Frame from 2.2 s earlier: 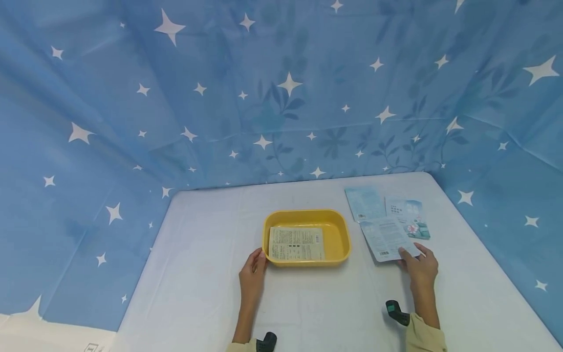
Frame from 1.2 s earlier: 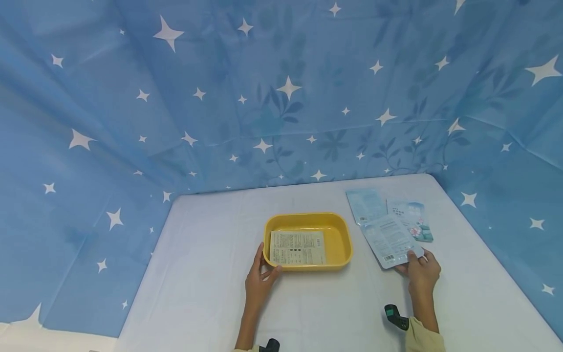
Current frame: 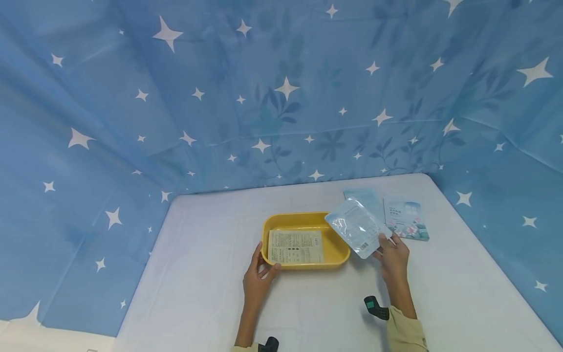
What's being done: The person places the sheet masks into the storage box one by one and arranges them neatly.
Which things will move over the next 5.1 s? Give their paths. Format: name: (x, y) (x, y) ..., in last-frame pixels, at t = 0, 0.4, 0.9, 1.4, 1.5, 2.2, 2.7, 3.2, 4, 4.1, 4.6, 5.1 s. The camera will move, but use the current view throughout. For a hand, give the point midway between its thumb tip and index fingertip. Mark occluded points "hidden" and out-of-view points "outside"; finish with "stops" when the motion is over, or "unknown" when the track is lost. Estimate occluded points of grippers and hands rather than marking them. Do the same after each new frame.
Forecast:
pale blue sheet mask packet with printed text: (358, 228) (329, 234) (320, 239) (310, 243) (310, 243) (302, 246) (297, 247) stops
right hand: (389, 230) (360, 225) (342, 224) (331, 227) (331, 227) (326, 232) (323, 235) (321, 236) (321, 240) stops

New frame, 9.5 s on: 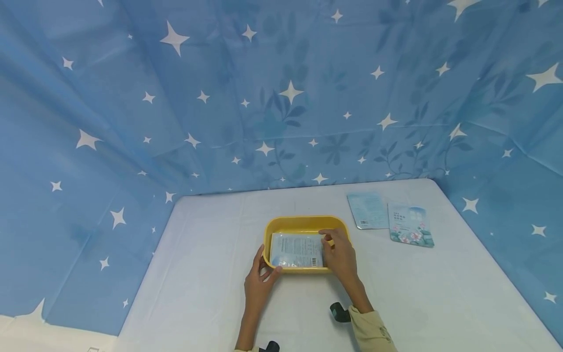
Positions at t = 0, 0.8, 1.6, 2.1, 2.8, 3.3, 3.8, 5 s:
right hand: (326, 238) (373, 234) (394, 247) (392, 250) (410, 250) (435, 247) (445, 241) (441, 240)

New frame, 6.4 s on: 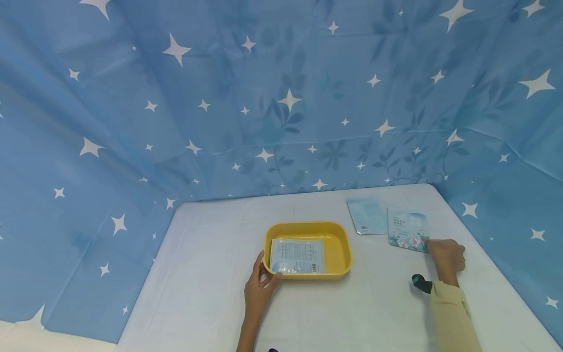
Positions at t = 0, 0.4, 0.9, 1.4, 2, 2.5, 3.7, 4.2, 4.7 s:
blue sheet mask packet with pink flowers: (409, 231) (413, 233) (418, 235) (417, 235) (423, 236) (425, 237) (415, 232) (396, 228) (371, 226)
right hand: (442, 246) (443, 245) (452, 245) (445, 245) (449, 246) (453, 247) (443, 236) (422, 231) (395, 224)

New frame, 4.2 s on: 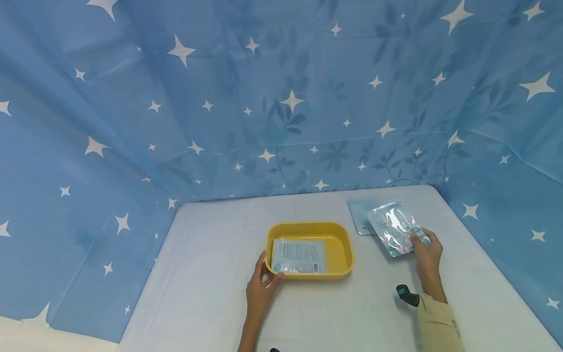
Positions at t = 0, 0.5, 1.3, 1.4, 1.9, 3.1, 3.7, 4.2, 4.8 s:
blue sheet mask packet with pink flowers: (397, 229) (372, 227) (337, 229) (333, 230) (321, 235) (307, 248) (303, 251) stops
right hand: (423, 232) (397, 224) (359, 220) (354, 220) (337, 223) (318, 235) stops

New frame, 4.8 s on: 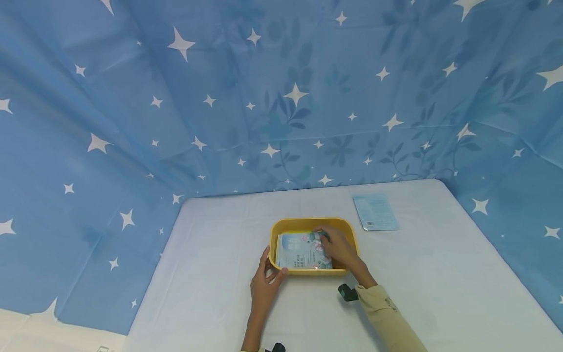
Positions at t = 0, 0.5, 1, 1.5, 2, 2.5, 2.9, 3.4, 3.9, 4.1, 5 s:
right hand: (320, 235) (322, 234) (325, 234) (325, 236) (327, 234) (327, 234) (327, 234) (326, 233) (329, 228) (335, 226) (376, 235)

